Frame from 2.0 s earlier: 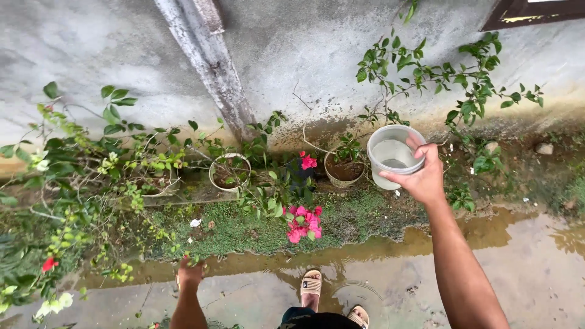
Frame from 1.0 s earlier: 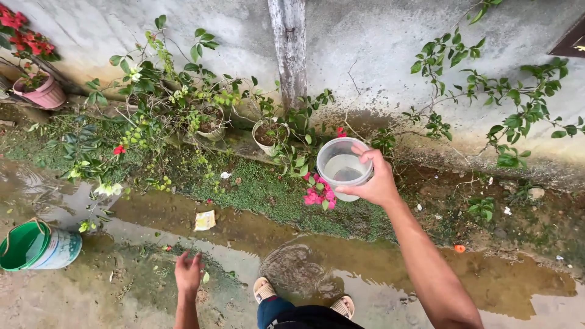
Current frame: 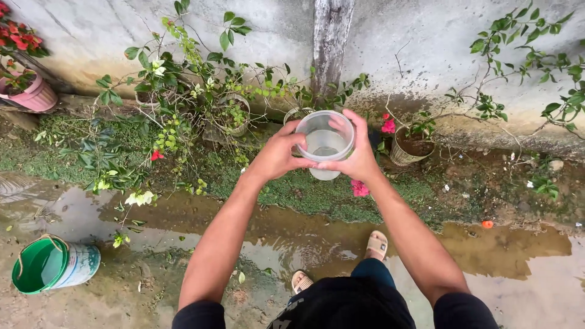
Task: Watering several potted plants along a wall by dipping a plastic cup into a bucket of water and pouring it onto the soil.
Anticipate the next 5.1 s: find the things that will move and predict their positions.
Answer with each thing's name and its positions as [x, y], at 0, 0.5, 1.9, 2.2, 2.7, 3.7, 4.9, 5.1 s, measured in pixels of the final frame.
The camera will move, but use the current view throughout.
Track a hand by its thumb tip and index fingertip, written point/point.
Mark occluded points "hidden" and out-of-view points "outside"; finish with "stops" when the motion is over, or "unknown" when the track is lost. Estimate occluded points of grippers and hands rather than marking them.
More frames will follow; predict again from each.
clear plastic cup: [324, 142] [322, 95] [331, 32] [331, 28] [328, 26] [322, 24] [317, 26] [318, 26]
left hand: [318, 166]/[306, 151] [325, 113]/[310, 104] [308, 66]/[310, 69] [306, 63]/[310, 66] [308, 70]/[309, 71] [300, 72]/[303, 73] [302, 75]/[298, 78] [301, 75]/[300, 77]
right hand: [316, 168]/[346, 111] [316, 132]/[337, 73] [332, 58]/[337, 1] [333, 55]/outside [331, 52]/outside [325, 51]/outside [324, 52]/outside [324, 51]/outside

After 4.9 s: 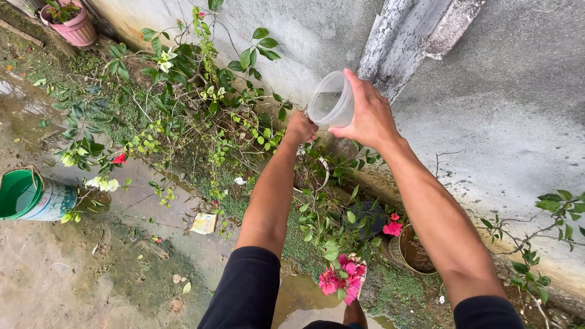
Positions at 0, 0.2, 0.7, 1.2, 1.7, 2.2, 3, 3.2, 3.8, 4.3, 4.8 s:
left hand: [316, 127]/[311, 128] [316, 126]/[314, 127] [317, 127]/[317, 128] [328, 128]/[318, 128] [324, 128]/[317, 130] [321, 128]/[316, 131] [318, 129]/[315, 134] stops

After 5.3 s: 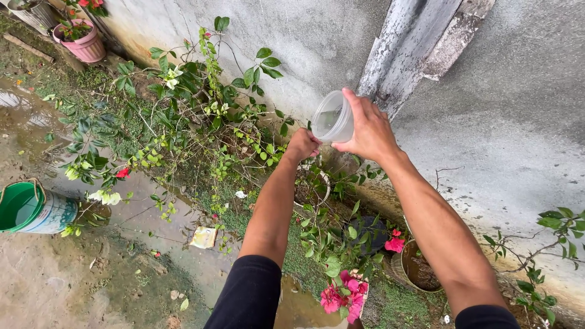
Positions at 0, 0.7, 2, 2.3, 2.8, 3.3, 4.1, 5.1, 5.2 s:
clear plastic cup: [335, 118] [333, 117] [334, 117] [334, 118] [335, 118] [337, 118] [334, 116] [310, 167] [302, 170]
left hand: [317, 144]/[321, 144] [316, 144]/[322, 144] [317, 147]/[322, 145] [317, 146]/[322, 146] [317, 147]/[322, 145] [316, 147]/[321, 145] [317, 146]/[321, 144] [328, 193]/[294, 150] [319, 197]/[284, 152]
right hand: [335, 147]/[345, 87] [336, 148]/[344, 87] [336, 148]/[344, 87] [336, 148]/[344, 88] [338, 147]/[346, 88] [340, 148]/[348, 90] [336, 146]/[344, 87] [311, 193]/[332, 141] [323, 182]/[322, 141]

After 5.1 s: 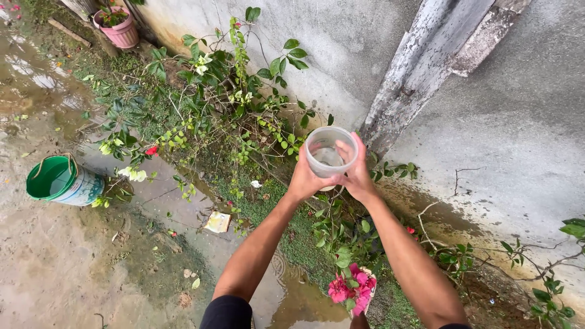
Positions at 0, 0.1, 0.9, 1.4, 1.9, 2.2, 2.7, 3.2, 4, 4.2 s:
clear plastic cup: [330, 154] [322, 155] [312, 128] [305, 123] [306, 121] [309, 121] [308, 121] [306, 119] stops
left hand: [346, 179]/[315, 136] [336, 183]/[305, 138] [309, 159]/[305, 102] [305, 152]/[308, 98] [307, 148]/[310, 94] [310, 150]/[312, 95] [309, 149]/[312, 95] [306, 147]/[311, 92] stops
right hand: [329, 178]/[353, 131] [342, 167]/[343, 130] [331, 138]/[330, 144] [331, 129]/[334, 137] [332, 131]/[332, 139] [328, 129]/[329, 138] [327, 129]/[329, 132] stops

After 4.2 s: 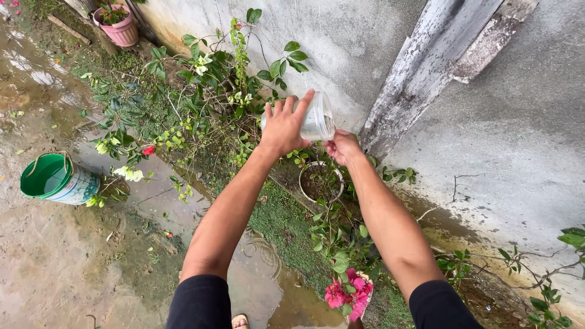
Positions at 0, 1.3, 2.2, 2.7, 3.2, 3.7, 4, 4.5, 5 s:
clear plastic cup: [306, 117] [303, 113] [299, 121] [286, 151] [342, 150] [352, 143] [361, 135] [381, 135] [377, 152]
left hand: [306, 146]/[311, 91] [305, 142]/[309, 87] [301, 151]/[282, 97] [297, 178]/[265, 130] [336, 162]/[321, 129] [333, 151]/[335, 151] [336, 144]/[338, 142] [329, 151]/[331, 146] [311, 187]/[300, 165]
right hand: [330, 131]/[329, 135] [331, 133]/[328, 134] [331, 142]/[342, 141] [316, 173]/[326, 143] [326, 177]/[358, 128] [348, 170]/[369, 117] [362, 163]/[376, 112] [361, 157]/[407, 115] [359, 175]/[403, 132]

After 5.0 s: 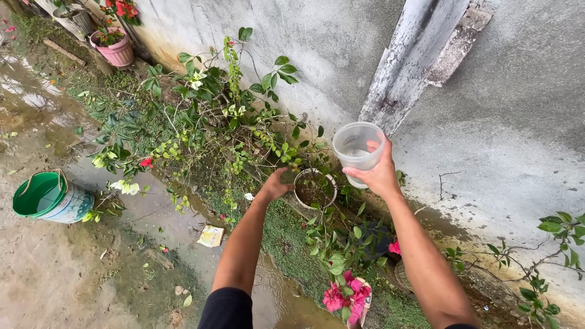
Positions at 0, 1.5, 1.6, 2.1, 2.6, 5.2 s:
clear plastic cup: [358, 151] outside outside outside outside [47, 206]
left hand: [301, 190]/[290, 169] outside outside outside outside [53, 214]/[55, 199]
right hand: [343, 173]/[381, 131] outside outside outside outside unknown

